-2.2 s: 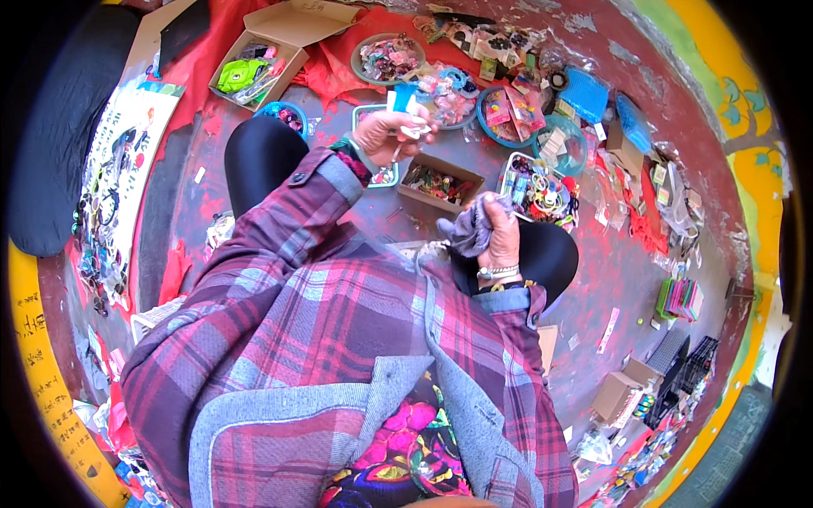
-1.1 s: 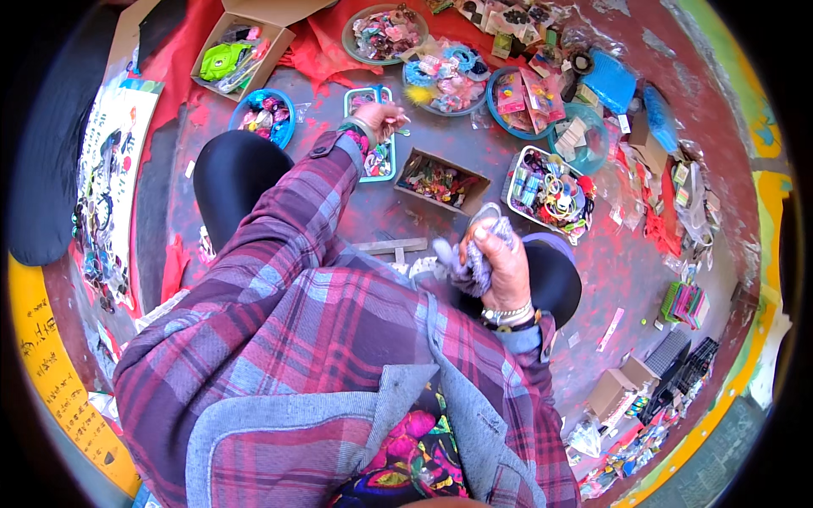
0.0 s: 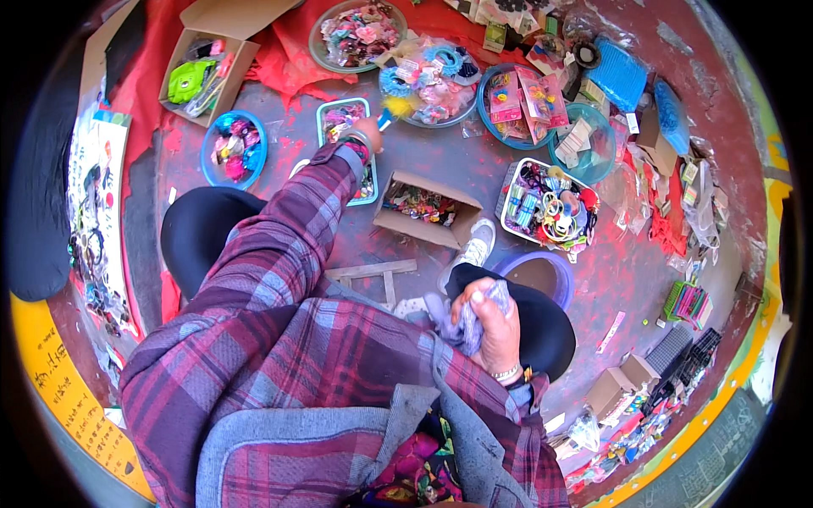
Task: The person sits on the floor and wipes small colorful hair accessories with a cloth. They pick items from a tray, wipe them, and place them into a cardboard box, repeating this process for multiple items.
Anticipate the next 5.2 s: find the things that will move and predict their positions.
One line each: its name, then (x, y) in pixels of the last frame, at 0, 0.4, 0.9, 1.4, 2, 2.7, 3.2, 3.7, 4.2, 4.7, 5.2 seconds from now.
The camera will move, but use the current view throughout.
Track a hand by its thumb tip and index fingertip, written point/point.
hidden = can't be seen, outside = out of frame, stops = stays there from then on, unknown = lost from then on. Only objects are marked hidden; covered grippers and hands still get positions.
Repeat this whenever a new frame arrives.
purple-grey cloth: (462, 320) (448, 338) (427, 383) (436, 374) (437, 357) (440, 364) (463, 355) (448, 328) (448, 308) (448, 322) (432, 379)
bunch of blue and white hair clips: (384, 122) (339, 119) (380, 316) (384, 339) (366, 326) (383, 321) (364, 312) (387, 292) (372, 196) (360, 112) (396, 333)
pale pink hair tie: hidden hidden (412, 350) (441, 356) (428, 337) (422, 349) (414, 341) (429, 316) (385, 182) (398, 140) hidden
left hand: (376, 147)/(372, 130) (364, 135)/(365, 136) (416, 339)/(420, 342) (417, 371)/(426, 359) (407, 357)/(420, 350) (413, 354)/(413, 343) (407, 343)/(409, 341) (417, 326)/(410, 316) (385, 181)/(391, 176) (403, 125)/(411, 125) (409, 344)/(419, 364)
right hand: (479, 293)/(469, 297) (462, 318)/(454, 305) (438, 366)/(439, 356) (467, 349)/(456, 342) (472, 333)/(463, 317) (441, 349)/(446, 329) (497, 349)/(497, 322) (453, 321)/(462, 290) (460, 294)/(466, 267) (470, 301)/(465, 283) (423, 364)/(422, 342)

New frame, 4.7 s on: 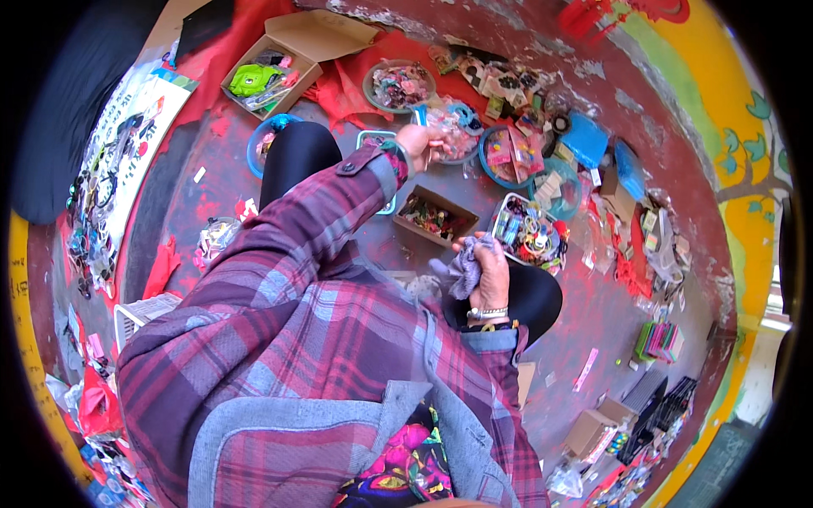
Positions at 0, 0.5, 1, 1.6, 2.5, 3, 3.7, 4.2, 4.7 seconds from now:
purple-grey cloth: (462, 269) (460, 288) (472, 289) (472, 285) (456, 260) (489, 287) (487, 285) (470, 301) (476, 297)
bunch of blue and white hair clips: (419, 117) (442, 229) (432, 232) (419, 221) (425, 223) (398, 186) (433, 193) (453, 239) (447, 228)
dark curved hair clip: hidden (435, 264) (443, 261) (460, 254) (449, 253) (436, 214) hidden hidden hidden
small pale hair clip: hidden hidden hidden hidden hidden hidden (448, 226) (457, 247) (467, 270)
left hand: (444, 130)/(448, 131) (451, 236)/(451, 271) (442, 244)/(446, 273) (438, 250)/(447, 259) (445, 249)/(442, 255) (425, 202)/(428, 214) (450, 216)/(461, 217) (460, 272)/(472, 262) (458, 260)/(464, 257)
right hand: (482, 245)/(477, 236) (457, 262)/(455, 249) (476, 266)/(480, 257) (478, 272)/(481, 267) (451, 265)/(458, 238) (493, 266)/(497, 249) (495, 265)/(498, 249) (470, 264)/(468, 260) (484, 266)/(486, 257)

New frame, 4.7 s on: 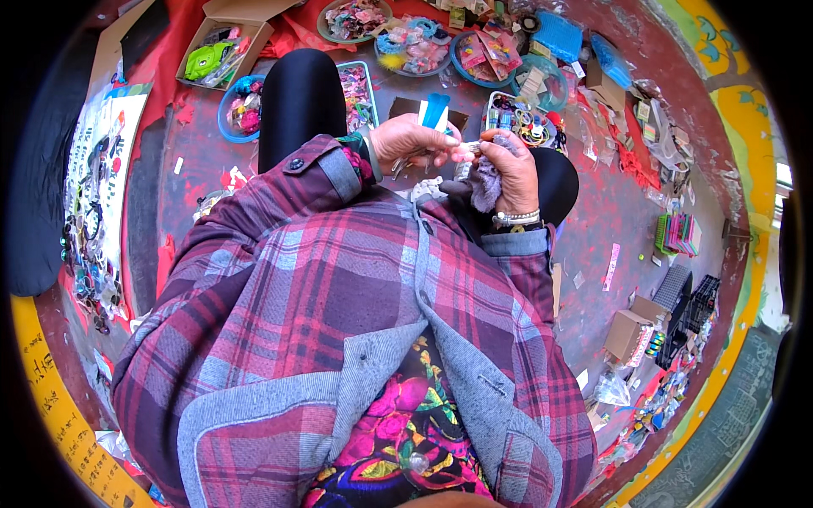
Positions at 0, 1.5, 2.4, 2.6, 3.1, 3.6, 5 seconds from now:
purple-grey cloth: (484, 179) (501, 160) (462, 176) (462, 176) (496, 144) (496, 154) (477, 173)
bunch of blue and white hair clips: (434, 112) (408, 92) (416, 93) (431, 102) (425, 99) (418, 104) (437, 108)
left hand: (455, 140)/(461, 139) (430, 106)/(437, 113) (445, 110)/(451, 115) (451, 123)/(455, 125) (451, 122)/(454, 122) (439, 125)/(442, 127) (453, 133)/(457, 132)
right hand: (484, 145)/(484, 135) (523, 133)/(515, 126) (457, 144)/(455, 143) (458, 143)/(455, 140) (505, 130)/(506, 114) (510, 133)/(511, 124) (485, 141)/(481, 131)

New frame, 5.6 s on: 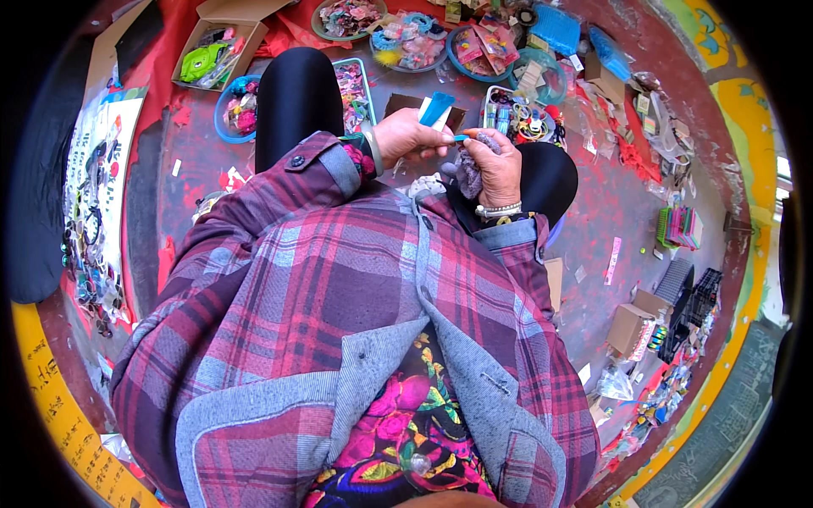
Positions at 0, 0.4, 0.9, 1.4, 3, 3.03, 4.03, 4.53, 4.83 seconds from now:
purple-grey cloth: (466, 170) (464, 168) (468, 153) (471, 168) (469, 172) (467, 172) (485, 138) (434, 123) (501, 139)
bunch of blue and white hair clips: (436, 110) (425, 106) (413, 95) (437, 138) (489, 115) (486, 115) (433, 108) (444, 122) (452, 132)
slim blue hair clip: (460, 138) (454, 135) (460, 116) hidden hidden hidden hidden hidden hidden
left hand: (451, 137)/(451, 138) (438, 136)/(445, 133) (431, 121)/(435, 123) (434, 160)/(434, 157) (428, 129)/(434, 132) (428, 126)/(435, 128) (434, 114)/(445, 122) (443, 153)/(445, 159) (444, 151)/(454, 158)
right hand: (469, 141)/(468, 133) (469, 136)/(468, 128) (471, 120)/(474, 112) (463, 126)/(455, 122) (495, 125)/(474, 122) (493, 124)/(472, 122) (507, 115)/(504, 105) (439, 127)/(435, 103) (515, 112)/(516, 103)

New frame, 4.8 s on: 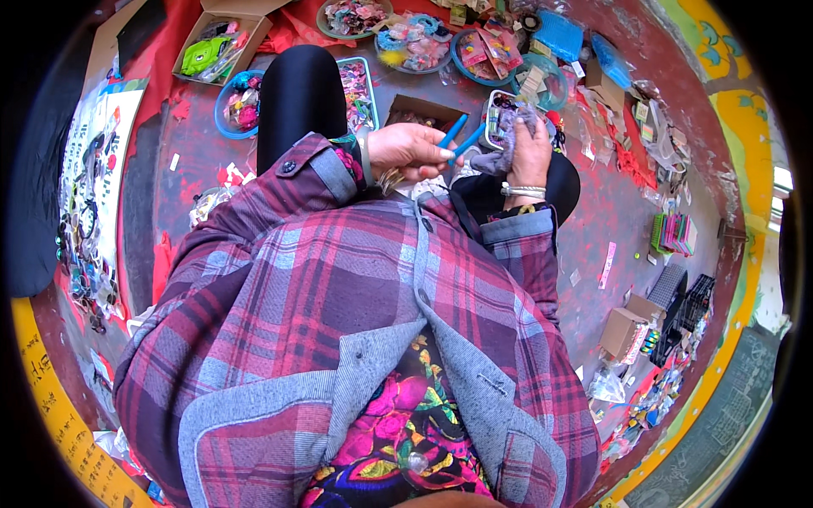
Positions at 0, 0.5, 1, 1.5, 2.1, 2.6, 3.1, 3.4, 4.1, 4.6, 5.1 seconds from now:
purple-grey cloth: (504, 144) (499, 150) (499, 152) (495, 152) (492, 151) (491, 152) (484, 147) (464, 135) (485, 151) (459, 145) (460, 163)
bunch of blue and white hair clips: (459, 136) (429, 121) (435, 116) (430, 117) hidden hidden hidden hidden hidden hidden hidden
small pink flower hair clip: hidden hidden (420, 127) (418, 124) (426, 129) (448, 137) (450, 122) (452, 129) (442, 111) hidden hidden
left hand: (450, 154)/(460, 162) (429, 120)/(436, 131) (432, 106)/(446, 122) (421, 98)/(437, 117) (437, 114)/(446, 116) (448, 129)/(451, 138) (441, 112)/(449, 119) (449, 121)/(451, 128) (429, 106)/(433, 110) (400, 96)/(413, 109) (436, 95)/(455, 109)
right hand: (519, 117)/(520, 109) (516, 124)/(514, 116) (515, 124)/(511, 119) (509, 125)/(505, 118) (503, 124)/(500, 117) (503, 125)/(501, 120) (501, 121)/(498, 114) (460, 128)/(473, 107) (502, 121)/(499, 118) (449, 136)/(457, 118) (469, 129)/(466, 122)

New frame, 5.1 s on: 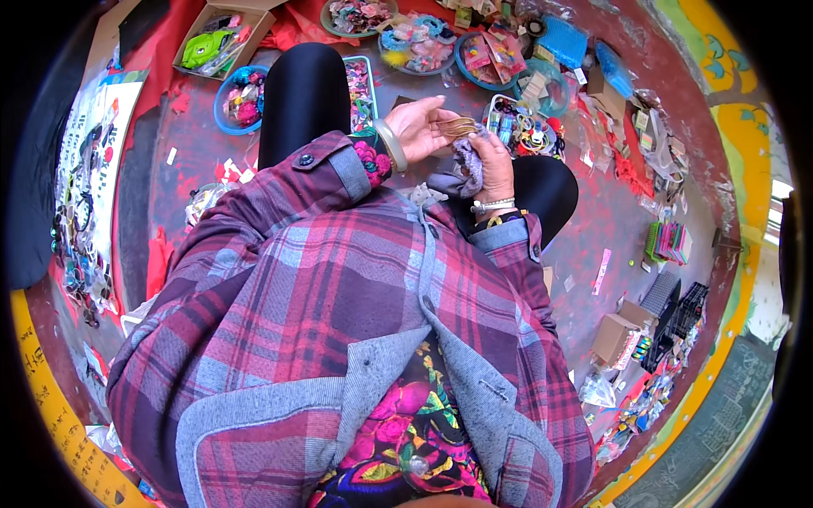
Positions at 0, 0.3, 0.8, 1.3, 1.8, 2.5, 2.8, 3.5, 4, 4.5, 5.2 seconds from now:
purple-grey cloth: (462, 169) (467, 169) (453, 133) (482, 159) (492, 156) (493, 158) (483, 160) (443, 151) (443, 157) (446, 158) (439, 159)
bunch of gold metal hair clips: (456, 127) (464, 123) (460, 122) (456, 121) (456, 122) (428, 115) hidden hidden hidden hidden hidden
left hand: (441, 99)/(460, 115) (449, 119)/(455, 118) (453, 126)/(462, 128) (441, 111)/(449, 112) (434, 120)/(443, 116) (423, 115)/(427, 108) (417, 118)/(416, 109) (347, 95)/(337, 93) (354, 89)/(341, 71) (355, 77)/(347, 69) (338, 82)/(341, 82)
right hand: (473, 136)/(470, 128) (485, 133)/(477, 128) (456, 140)/(461, 114) (503, 133)/(498, 124) (519, 132)/(516, 125) (516, 131)/(512, 126) (507, 133)/(502, 128) (445, 131)/(436, 128) (445, 146)/(438, 142) stops

